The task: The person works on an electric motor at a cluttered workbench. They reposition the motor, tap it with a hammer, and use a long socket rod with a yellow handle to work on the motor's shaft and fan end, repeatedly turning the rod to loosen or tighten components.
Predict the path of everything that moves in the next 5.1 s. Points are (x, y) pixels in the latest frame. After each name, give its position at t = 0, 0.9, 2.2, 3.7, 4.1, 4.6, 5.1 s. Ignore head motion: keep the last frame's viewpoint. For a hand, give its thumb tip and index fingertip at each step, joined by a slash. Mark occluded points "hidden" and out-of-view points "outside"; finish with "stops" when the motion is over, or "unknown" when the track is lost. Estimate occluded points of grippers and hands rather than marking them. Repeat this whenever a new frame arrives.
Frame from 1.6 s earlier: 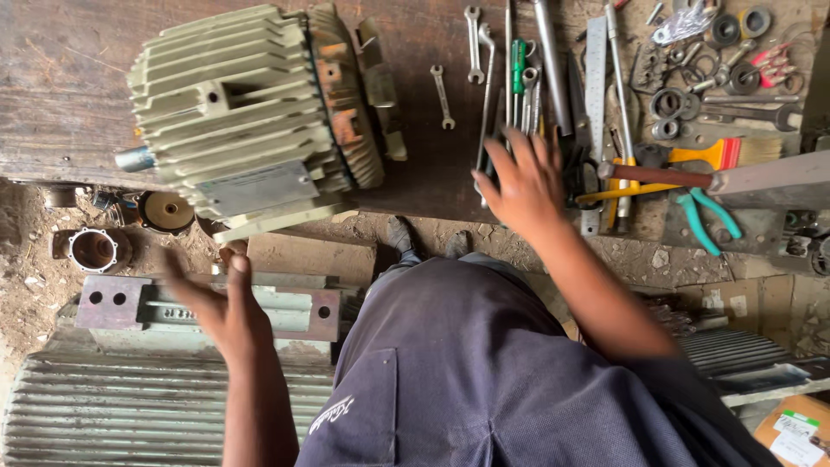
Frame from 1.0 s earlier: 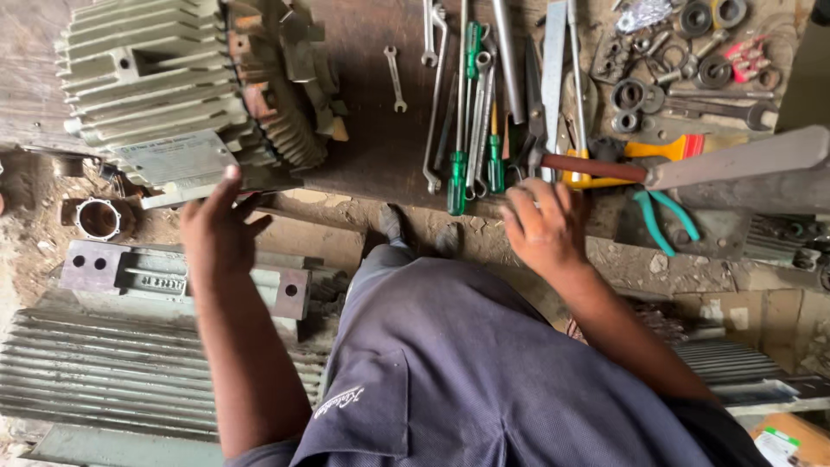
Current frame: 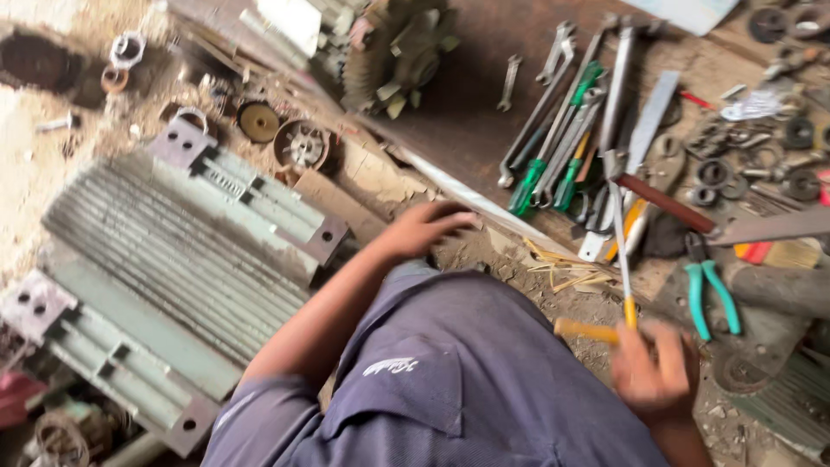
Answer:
yellow T-handle socket wrench: (625, 279) (474, 130) (481, 127) (502, 133) (506, 135) (531, 142) (599, 190)
left hand: (462, 212)/(469, 206) (447, 103)/(435, 102) (441, 93)/(453, 78) (461, 82)/(474, 88) (473, 86)/(485, 91) (493, 95)/(505, 98) (351, 95)/(306, 58)
right hand: (623, 337)/(620, 321) (530, 201)/(515, 183) (534, 193)/(517, 181) (589, 184)/(587, 183) (606, 192)/(587, 179) (671, 177)/(609, 195) (674, 244)/(673, 236)

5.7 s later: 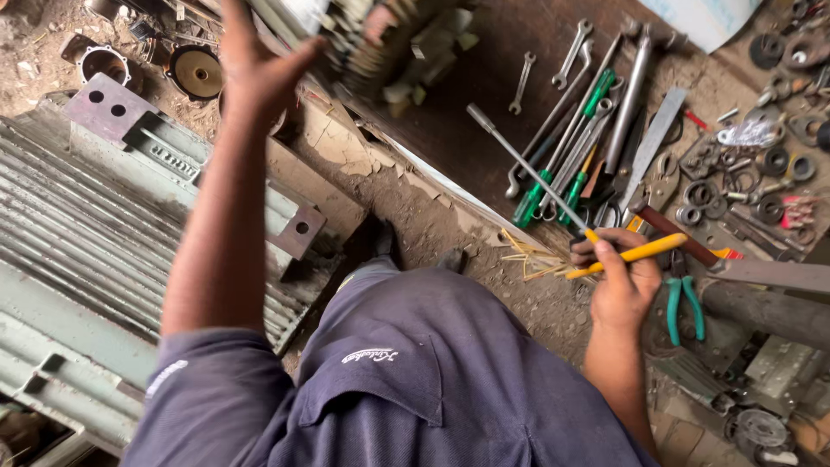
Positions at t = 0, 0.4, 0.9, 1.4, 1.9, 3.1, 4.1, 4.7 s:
pale green finned electric motor: (363, 36) (323, 18) (322, 43) (320, 68) (316, 41) stops
yellow T-handle socket wrench: (555, 197) (478, 222) (417, 186) (418, 190) (427, 182) (432, 186) (428, 188) (434, 183)
left hand: (317, 46)/outside outside unknown
right hand: (602, 245)/(602, 234) (510, 280)/(505, 271) (426, 251)/(425, 243) (416, 246)/(414, 234) (436, 248)/(428, 229) (440, 240)/(433, 223) (459, 255)/(455, 254) (451, 256)/(469, 238)

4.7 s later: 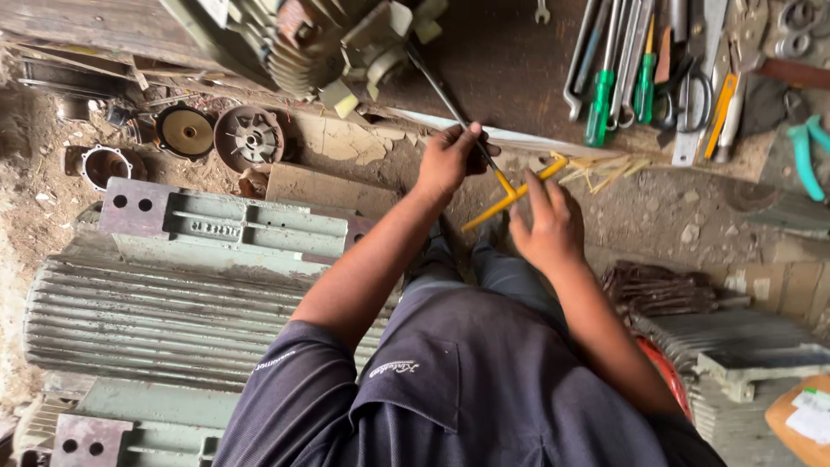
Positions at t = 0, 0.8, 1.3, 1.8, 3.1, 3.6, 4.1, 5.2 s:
yellow T-handle socket wrench: (469, 135) (471, 140) (463, 144) (467, 140) (455, 146) (450, 145) stops
left hand: (475, 125)/(483, 138) (470, 124)/(480, 134) (467, 124)/(474, 138) (467, 122)/(474, 136) (459, 120)/(467, 132) (442, 117)/(448, 131) (440, 119)/(448, 132) (434, 116)/(440, 131)
right hand: (520, 203)/(531, 176) (525, 191)/(527, 172) (529, 184)/(500, 195) (463, 207)/(481, 198) (455, 233)/(480, 219) (500, 209)/(527, 191) (457, 200)/(477, 203) (500, 216)/(532, 190)

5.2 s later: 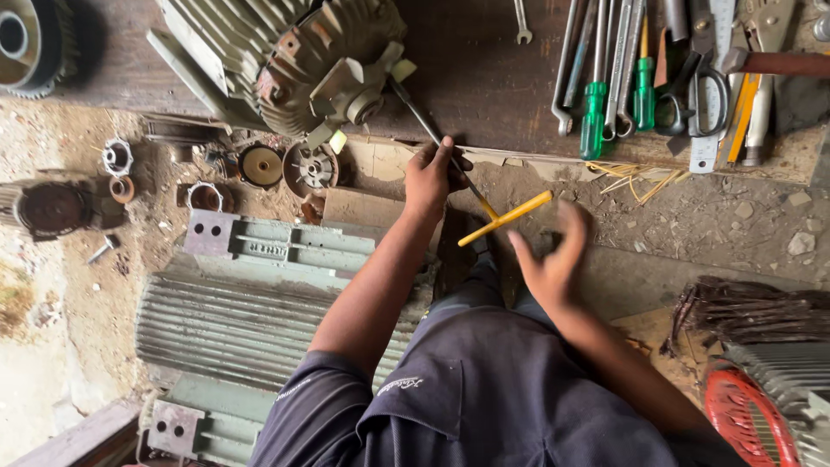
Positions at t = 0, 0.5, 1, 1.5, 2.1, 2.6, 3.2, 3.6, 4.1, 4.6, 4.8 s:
yellow T-handle socket wrench: (456, 166) (458, 165) (453, 166) (455, 160) (457, 160) (455, 162) (463, 153) (459, 155) (453, 153) (483, 167) (507, 220)
left hand: (447, 139)/(457, 153) (449, 140)/(459, 154) (446, 139)/(453, 154) (448, 129)/(457, 145) (448, 131)/(456, 146) (446, 132)/(454, 149) (456, 124)/(464, 140) (453, 129)/(461, 147) (449, 122)/(458, 141) (476, 136)/(485, 152) (470, 181)/(489, 188)
right hand: (504, 235)/(537, 208) (468, 221)/(490, 219) (459, 229)/(482, 224) (464, 218)/(481, 215) (506, 181)/(497, 209) (515, 175)/(496, 211) (487, 206)/(496, 204) (464, 223)/(490, 216) (471, 207)/(482, 210) (511, 217)/(518, 232) (536, 302)/(570, 305)

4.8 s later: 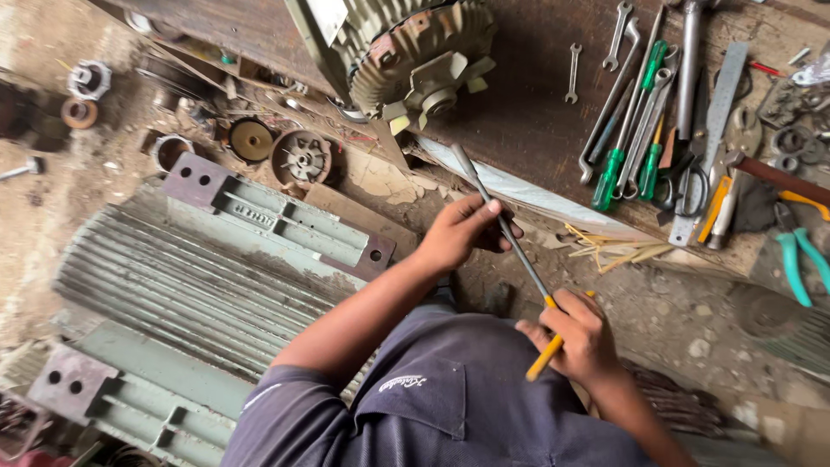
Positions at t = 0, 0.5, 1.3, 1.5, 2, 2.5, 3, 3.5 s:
pale green finned electric motor: (396, 42) (396, 42) (396, 42) (396, 42) (396, 42) (396, 42) (399, 17) hidden
yellow T-handle socket wrench: (516, 246) (473, 214) (483, 194) (482, 189) (474, 182) (478, 163) (486, 172) (520, 166)
left hand: (492, 204)/(503, 216) (457, 152)/(477, 171) (462, 131)/(486, 149) (463, 128)/(487, 147) (452, 110)/(474, 128) (455, 88)/(473, 107) outside unknown
right hand: (524, 324)/(555, 333) (460, 300)/(487, 313) (482, 272)/(500, 284) (483, 267)/(493, 272) (482, 245)/(487, 252) (486, 243)/(495, 248) (494, 245)/(507, 261) (563, 240)/(562, 251)

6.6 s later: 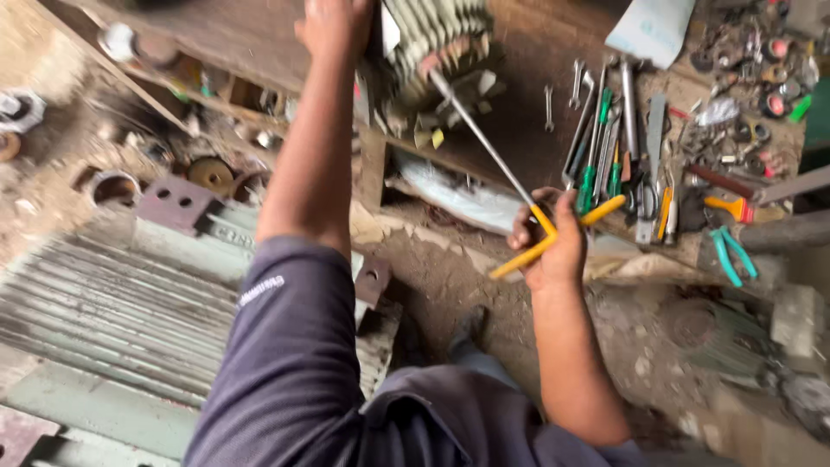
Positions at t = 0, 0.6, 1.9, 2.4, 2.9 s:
pale green finned electric motor: (425, 52) (409, 68) (436, 56) (429, 58) (423, 60)
yellow T-handle socket wrench: (506, 171) (564, 155) (545, 176) (544, 179) (538, 171)
left hand: outside (351, 21)/(311, 17) (539, 164)/(559, 152) unknown
right hand: (583, 192)/(547, 196) (645, 182)/(658, 166) (572, 210)/(579, 193) (600, 211)/(598, 206) (605, 172)/(590, 184)

